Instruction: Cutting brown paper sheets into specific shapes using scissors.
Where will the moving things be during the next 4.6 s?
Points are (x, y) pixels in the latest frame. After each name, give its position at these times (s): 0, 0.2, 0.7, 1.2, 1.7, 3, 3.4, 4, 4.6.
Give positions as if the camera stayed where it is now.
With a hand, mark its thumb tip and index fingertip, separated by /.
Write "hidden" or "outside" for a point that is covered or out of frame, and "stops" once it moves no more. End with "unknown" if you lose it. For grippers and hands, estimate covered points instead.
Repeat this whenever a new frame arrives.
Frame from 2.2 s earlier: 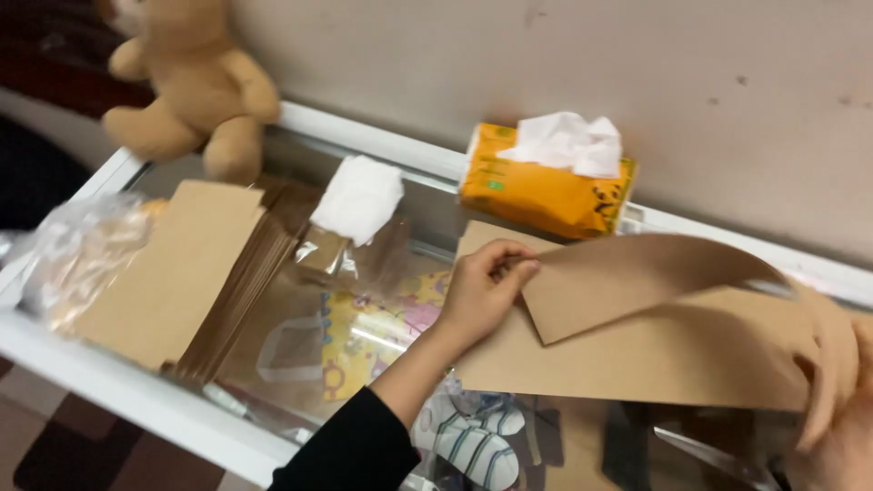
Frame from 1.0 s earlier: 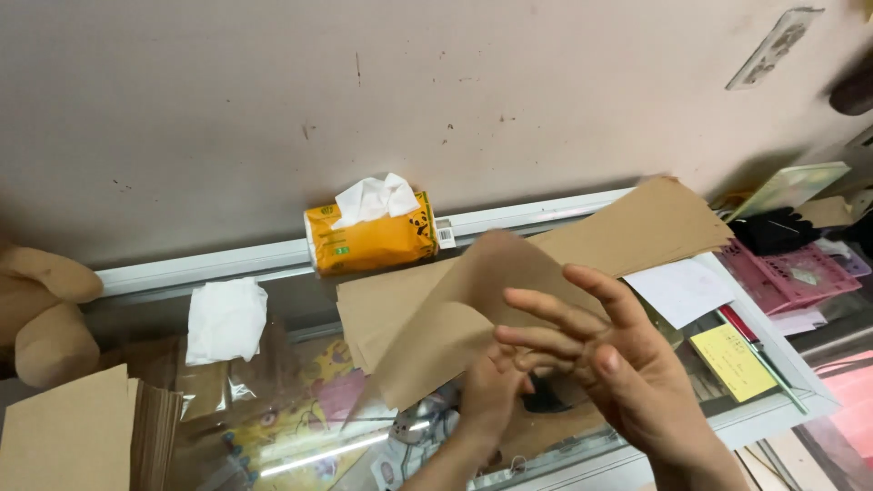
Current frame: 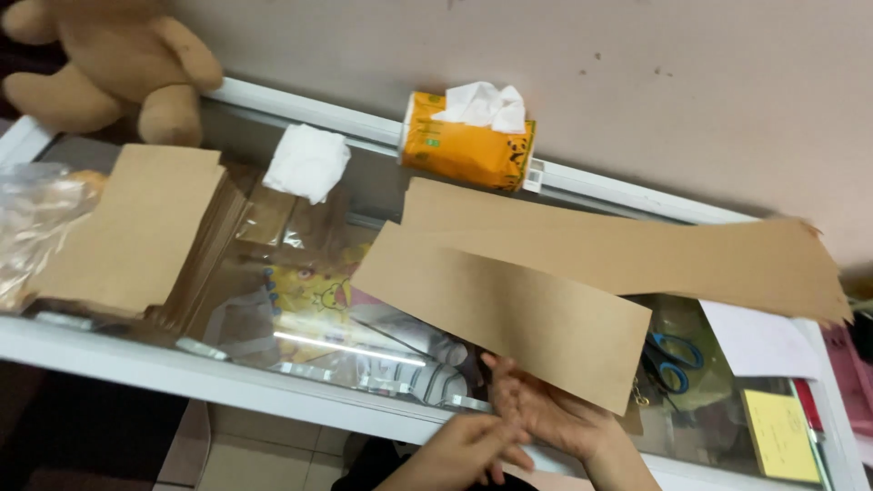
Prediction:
black and blue scissors: (660, 359) (660, 359) (660, 359) (660, 359) hidden (636, 363) (603, 365) (535, 369) (532, 341)
brown paper strip: (505, 314) (489, 307) (463, 384) (528, 355) (565, 303) (524, 258) (522, 254) (518, 259) (516, 261)
left hand: (520, 418)/(529, 447) (484, 378)/(503, 394) unknown
right hand: (537, 354)/(491, 360) (532, 359)/(493, 365) (520, 396)/(496, 382) (595, 365)/(591, 359) (759, 380)/(806, 338) (640, 405)/(641, 363) unknown

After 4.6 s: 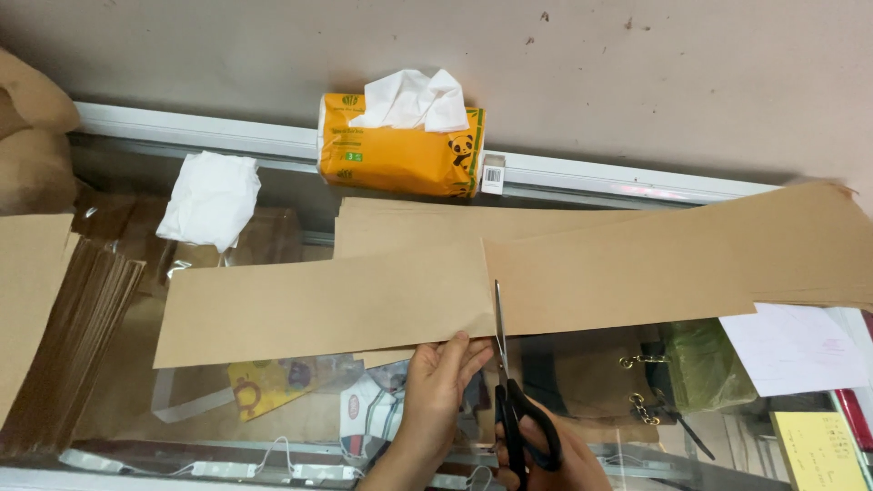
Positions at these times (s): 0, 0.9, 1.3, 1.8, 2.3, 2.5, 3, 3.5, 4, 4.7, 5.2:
black and blue scissors: (507, 385) (504, 384) (503, 384) (500, 360) (500, 356) (498, 350) (499, 353) (498, 340) (498, 334) (599, 339) (633, 331)
brown paper strip: (477, 289) (472, 293) (473, 291) (472, 290) (470, 291) (469, 292) (468, 292) (467, 292) (465, 293) (331, 336) (450, 372)
left hand: (464, 331)/(487, 338) (458, 331)/(465, 342) (457, 329)/(464, 340) (463, 331)/(476, 349) (460, 332)/(469, 350) (460, 332)/(468, 352) (460, 333)/(467, 353) (461, 334)/(469, 358) (461, 337)/(480, 358) (450, 373)/(455, 358) unknown
right hand: (524, 414)/(503, 398) (516, 428)/(497, 402) (511, 428)/(498, 394) (509, 389)/(486, 373) (508, 385)/(486, 365) (507, 380)/(491, 377) (501, 389)/(487, 358) (502, 373)/(490, 341) (503, 366)/(490, 340) (596, 387)/(606, 364) (629, 384)/(566, 397)

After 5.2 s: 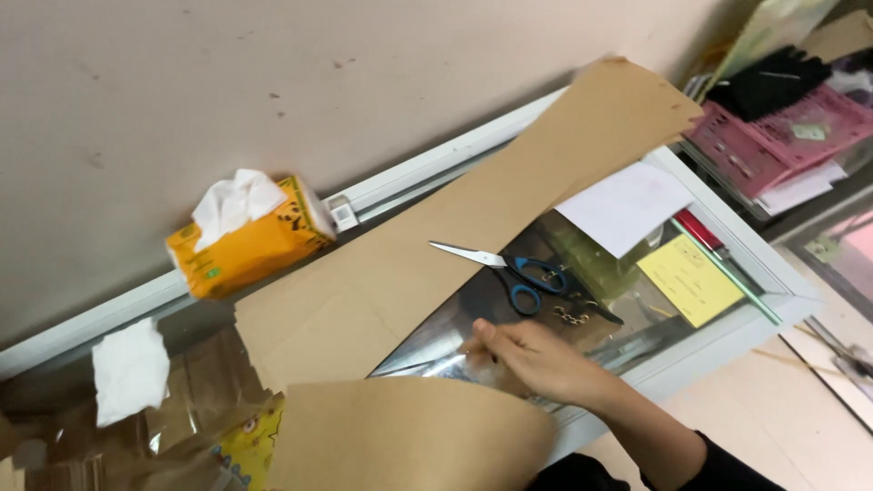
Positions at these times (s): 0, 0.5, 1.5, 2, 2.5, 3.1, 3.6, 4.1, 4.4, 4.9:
brown paper strip: (367, 392) (473, 361) (478, 368) (548, 370) (575, 377) (539, 363) (457, 379) (454, 381) (456, 380) (443, 407)
right hand: (479, 323)/(461, 355) (561, 356)/(557, 346) (540, 414)/(537, 384) (584, 336)/(580, 274) (584, 328)/(575, 320) (583, 298)/(581, 296) (512, 346)/(511, 337) (509, 342)/(508, 335) (512, 343)/(511, 334) (512, 363)/(510, 359)

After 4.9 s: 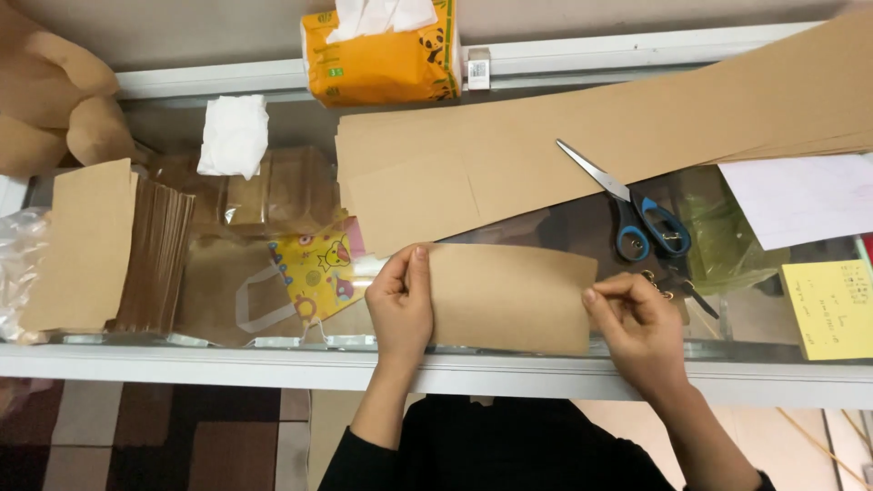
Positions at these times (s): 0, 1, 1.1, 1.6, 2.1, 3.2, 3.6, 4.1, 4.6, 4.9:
black and blue scissors: (630, 205) (630, 205) (630, 205) (630, 205) (630, 205) (648, 216) (626, 234) (629, 326) (557, 373) (521, 330)
brown paper strip: (507, 297) (400, 390) (411, 374) (401, 339) (453, 302) (497, 210) (487, 215) (485, 216) (464, 211) (464, 218)
left hand: (418, 249)/(431, 242) (393, 347)/(390, 341) (371, 327)/(372, 325) (371, 296)/(348, 306) (425, 275)/(427, 271) (434, 194)/(438, 176) (500, 266)/(521, 280) (484, 252)/(501, 260) (457, 244)/(464, 252) (464, 251)/(471, 261)
right hand: (591, 294)/(592, 289) (476, 334)/(476, 343) (501, 320)/(499, 332) (462, 326)/(469, 334) (537, 331)/(518, 278) (629, 248)/(632, 229) (624, 254)/(641, 240) (646, 373)/(640, 334) (587, 402)/(560, 380) (539, 352)/(512, 337)

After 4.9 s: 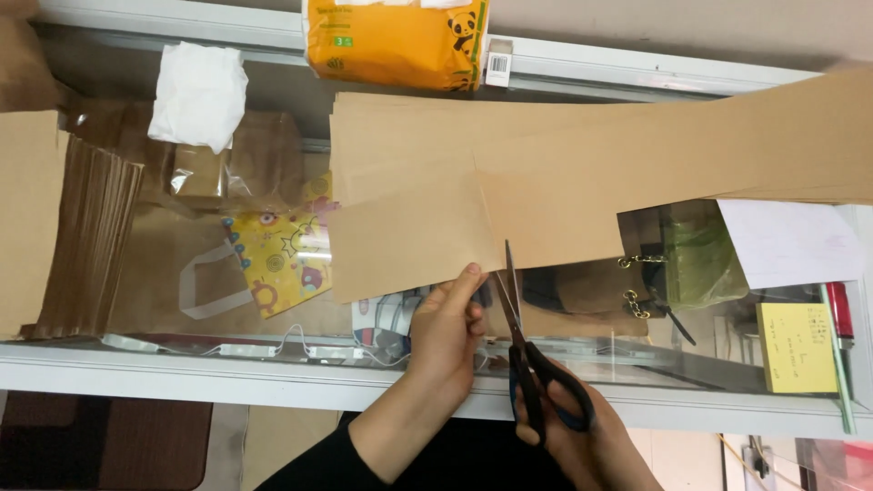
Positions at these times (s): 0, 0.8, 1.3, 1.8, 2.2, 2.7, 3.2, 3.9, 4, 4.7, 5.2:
black and blue scissors: (522, 352) (515, 322) (513, 326) (511, 324) (517, 309) (516, 299) (516, 298) (512, 292) (511, 292) stops
brown paper strip: (477, 229) (469, 236) (471, 228) (470, 223) (477, 224) (475, 227) (472, 226) (463, 229) (463, 229) (448, 237) (425, 251)
left hand: (476, 267)/(479, 277) (474, 270)/(482, 281) (473, 268)/(471, 291) (470, 264)/(474, 277) (477, 268)/(480, 295) (479, 270)/(482, 287) (476, 268)/(481, 285) (473, 271)/(485, 291) (473, 273)/(487, 292) (468, 280)/(477, 290) (464, 290)/(469, 287)
right hand: (551, 384)/(512, 358) (534, 355)/(507, 345) (528, 362)/(510, 354) (518, 367)/(505, 331) (531, 343)/(513, 342) (528, 330)/(507, 322) (520, 337)/(508, 301) (521, 335)/(508, 299) (520, 332)/(507, 297) (512, 328)/(499, 291) (513, 326)/(495, 291)

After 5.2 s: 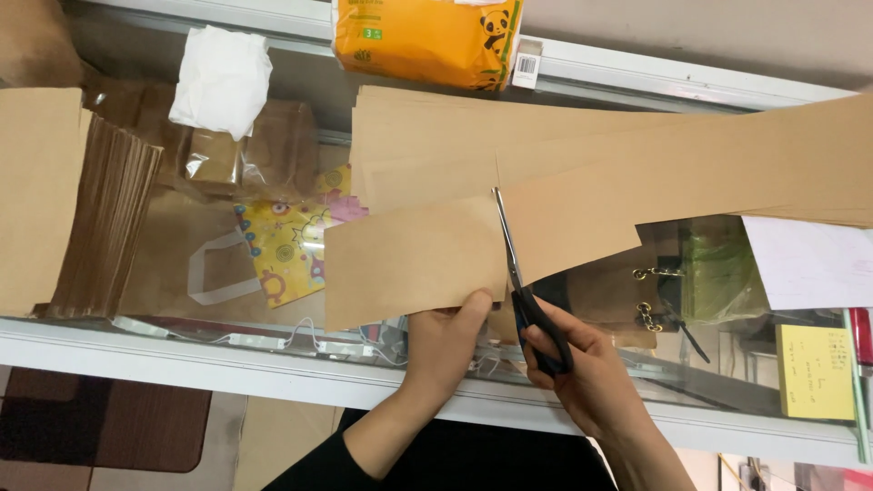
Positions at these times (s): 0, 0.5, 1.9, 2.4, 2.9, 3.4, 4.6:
black and blue scissors: (522, 293) (592, 298) (732, 303) (731, 318) (731, 318) (731, 318) hidden
brown paper strip: (443, 252) (389, 203) (538, 230) (622, 280) (573, 271) (593, 272) (25, 200)
small brown paper rectangle: hidden (558, 229) (562, 234) (628, 283) (579, 275) (596, 274) (26, 205)
left hand: (482, 294)/(487, 291) (418, 257)/(406, 256) (510, 234)/(497, 200) (530, 261)/(551, 260) (511, 259)/(503, 212) (495, 262)/(515, 258) outside
right hand: (529, 334)/(512, 296) (593, 347)/(606, 296) (689, 320)/(732, 294) (630, 294)/(686, 240) (624, 302)/(644, 263) (624, 302)/(641, 271) (621, 288)/(648, 266)

